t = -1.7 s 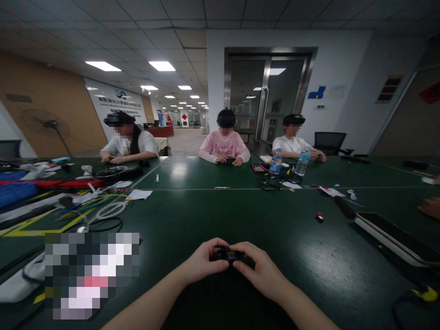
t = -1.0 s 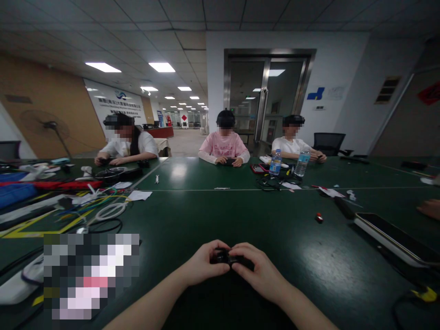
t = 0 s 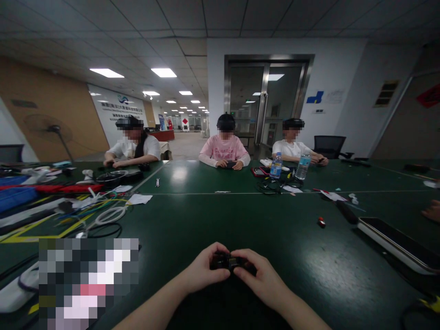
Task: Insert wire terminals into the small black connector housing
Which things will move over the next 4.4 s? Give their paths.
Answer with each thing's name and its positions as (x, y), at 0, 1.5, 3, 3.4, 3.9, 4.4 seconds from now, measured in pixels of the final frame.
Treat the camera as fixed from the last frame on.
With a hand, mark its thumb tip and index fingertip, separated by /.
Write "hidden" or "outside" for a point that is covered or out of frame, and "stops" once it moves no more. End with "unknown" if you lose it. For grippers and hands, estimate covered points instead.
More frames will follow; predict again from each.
left hand: (231, 278)/(230, 258) (229, 270)/(234, 265) (227, 269)/(232, 257) (228, 270)/(235, 263) (229, 270)/(237, 266) (226, 270)/(232, 248)
right hand: (235, 271)/(228, 257) (237, 268)/(232, 249) (236, 268)/(230, 258) (237, 268)/(230, 258) (236, 267)/(230, 258) (237, 267)/(231, 254)

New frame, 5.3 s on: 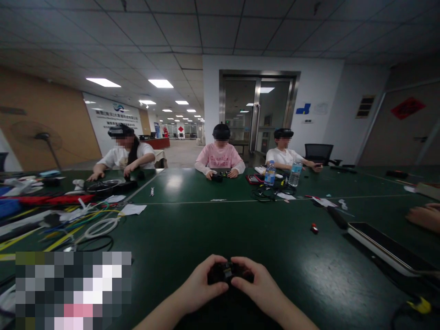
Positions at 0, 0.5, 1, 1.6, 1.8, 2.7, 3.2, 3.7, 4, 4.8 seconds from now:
left hand: (225, 289)/(229, 265) (225, 284)/(230, 267) (226, 281)/(231, 277) (225, 282)/(233, 275) (225, 279)/(230, 275) (226, 288)/(229, 266) stops
right hand: (233, 281)/(229, 260) (233, 280)/(229, 260) (233, 281)/(229, 260) (233, 280)/(229, 261) (233, 280)/(228, 262) (234, 281)/(227, 270) (234, 284)/(228, 267) (232, 284)/(227, 268) stops

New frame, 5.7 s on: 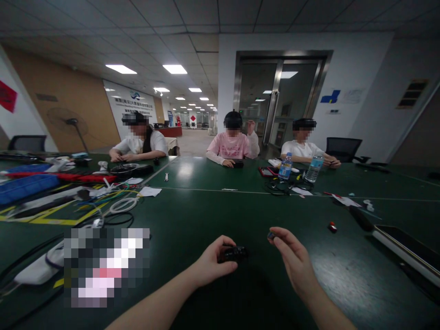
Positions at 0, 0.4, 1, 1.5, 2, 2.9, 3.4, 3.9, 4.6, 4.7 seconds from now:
small dark terminal piece: (270, 237) (271, 237) (262, 240) (244, 256) (242, 258) (242, 259) (240, 258) (237, 256) hidden hidden
right hand: (275, 238)/(270, 230) (275, 238)/(271, 231) (262, 245)/(260, 236) (248, 260)/(243, 251) (246, 265)/(239, 257) stops

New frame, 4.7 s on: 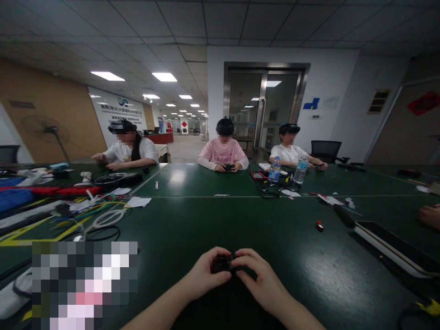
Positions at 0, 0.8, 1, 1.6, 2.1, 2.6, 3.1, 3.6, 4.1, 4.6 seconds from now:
left hand: (229, 278)/(232, 257) (230, 277)/(232, 256) (230, 275)/(232, 258) (231, 274)/(232, 267) stops

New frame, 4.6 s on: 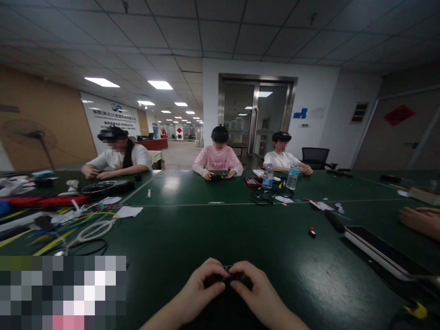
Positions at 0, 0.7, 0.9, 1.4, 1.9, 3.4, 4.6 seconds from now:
left hand: (224, 286)/(227, 280) (225, 294)/(227, 273) (226, 294)/(228, 275) (225, 296)/(226, 272) (226, 294)/(226, 273) (224, 296)/(225, 273) (224, 290)/(223, 266)

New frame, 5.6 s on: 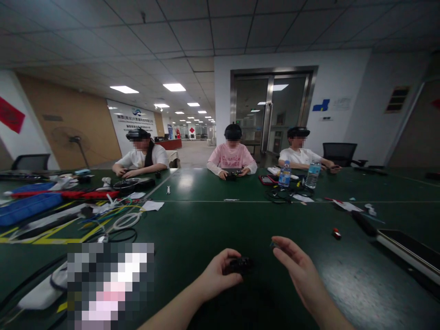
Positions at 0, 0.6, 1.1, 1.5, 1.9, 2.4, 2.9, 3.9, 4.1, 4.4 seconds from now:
small dark terminal piece: (273, 246) (274, 243) (245, 270) (246, 274) hidden hidden hidden hidden hidden hidden
left hand: (241, 282)/(241, 259) (242, 282)/(242, 261) (245, 284)/(244, 264) (245, 287)/(244, 266) (245, 282)/(241, 268) (242, 269)/(242, 260) (245, 284)/(243, 265) stops
right hand: (274, 248)/(271, 239) (276, 247)/(273, 238) (248, 278)/(243, 269) (248, 285)/(242, 274) (246, 290)/(238, 275) (247, 281)/(240, 270) (247, 274)/(240, 270) (251, 264)/(243, 264) (248, 270)/(242, 267) (248, 278)/(243, 272)

